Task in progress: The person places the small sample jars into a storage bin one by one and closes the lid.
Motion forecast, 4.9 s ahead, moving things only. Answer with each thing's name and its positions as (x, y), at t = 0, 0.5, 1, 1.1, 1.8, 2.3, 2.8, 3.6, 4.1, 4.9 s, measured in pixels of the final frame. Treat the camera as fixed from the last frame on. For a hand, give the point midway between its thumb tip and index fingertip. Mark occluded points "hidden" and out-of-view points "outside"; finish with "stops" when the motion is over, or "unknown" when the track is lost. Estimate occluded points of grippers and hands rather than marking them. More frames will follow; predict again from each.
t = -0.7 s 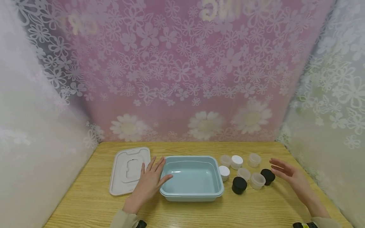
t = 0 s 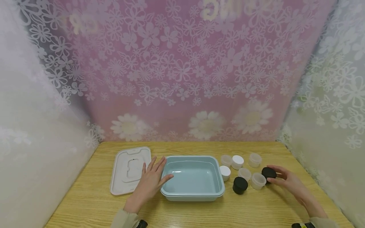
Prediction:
small black jar: (269, 175) (265, 165) (252, 157) (248, 156) (219, 155) (200, 162) (184, 172) (173, 185) stops
right hand: (270, 171) (267, 161) (254, 154) (251, 152) (221, 152) (203, 160) (187, 170) (175, 183) (177, 176) (206, 157)

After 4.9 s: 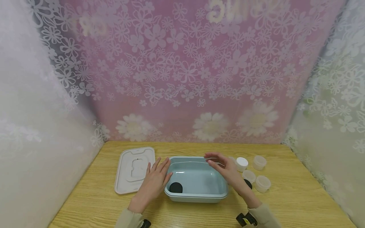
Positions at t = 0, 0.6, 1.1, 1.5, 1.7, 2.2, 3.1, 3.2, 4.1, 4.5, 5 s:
small clear plastic jar: (263, 184) (263, 184) (263, 184) (263, 184) (263, 184) (265, 178) (253, 166) (250, 165) (222, 164) (207, 169) (196, 177)
right hand: (211, 158) (244, 155) (262, 165) (263, 172) (263, 178) (266, 174) (254, 162) (251, 161) (223, 161) (208, 167) (198, 176)

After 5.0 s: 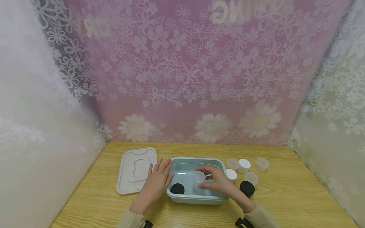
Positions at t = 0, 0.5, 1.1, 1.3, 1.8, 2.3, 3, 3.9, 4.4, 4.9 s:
small clear plastic jar: (198, 178) (193, 186) (192, 189) stops
small clear plastic jar: (252, 179) (252, 179) (252, 179) (252, 179) (252, 179) (252, 179) (252, 179) (250, 178) (253, 173) (252, 168)
right hand: (200, 177) (195, 185) (191, 185) (191, 185) (199, 171) (216, 165) (252, 163) (252, 175) (255, 171) (254, 164)

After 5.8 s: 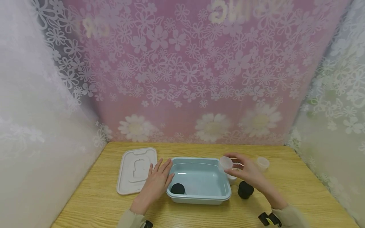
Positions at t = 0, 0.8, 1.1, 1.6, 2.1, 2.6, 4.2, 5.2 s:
small clear plastic jar: (225, 164) (207, 179) (204, 182) (203, 184) (205, 189) stops
small black jar: (245, 190) (245, 190) (245, 190) (245, 190) (245, 190) (245, 190) (245, 188) (248, 173)
right hand: (228, 162) (209, 178) (207, 181) (206, 184) (205, 187) (208, 171) (247, 184) (250, 171)

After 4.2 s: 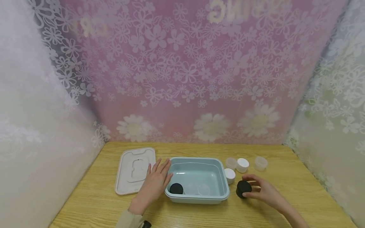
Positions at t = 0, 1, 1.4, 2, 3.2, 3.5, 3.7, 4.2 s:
small black jar: (244, 189) (246, 174) (236, 165) (217, 168) (215, 185) (214, 188) stops
right hand: (246, 184) (248, 171) (238, 162) (220, 167) (219, 186) (217, 190) (214, 188) (210, 181)

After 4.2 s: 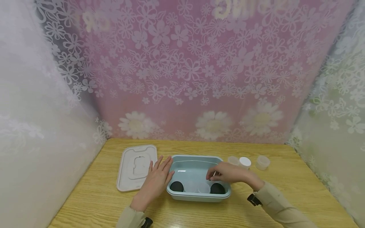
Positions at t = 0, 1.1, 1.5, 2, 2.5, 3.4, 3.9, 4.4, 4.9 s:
small clear plastic jar: (263, 162) (263, 162) (263, 162) (263, 162) (263, 161) (246, 149) (224, 150) (205, 159) (190, 168)
right hand: (212, 180) (245, 149) (263, 149) (264, 155) (264, 157) (248, 145) (225, 148) (207, 157) (192, 166)

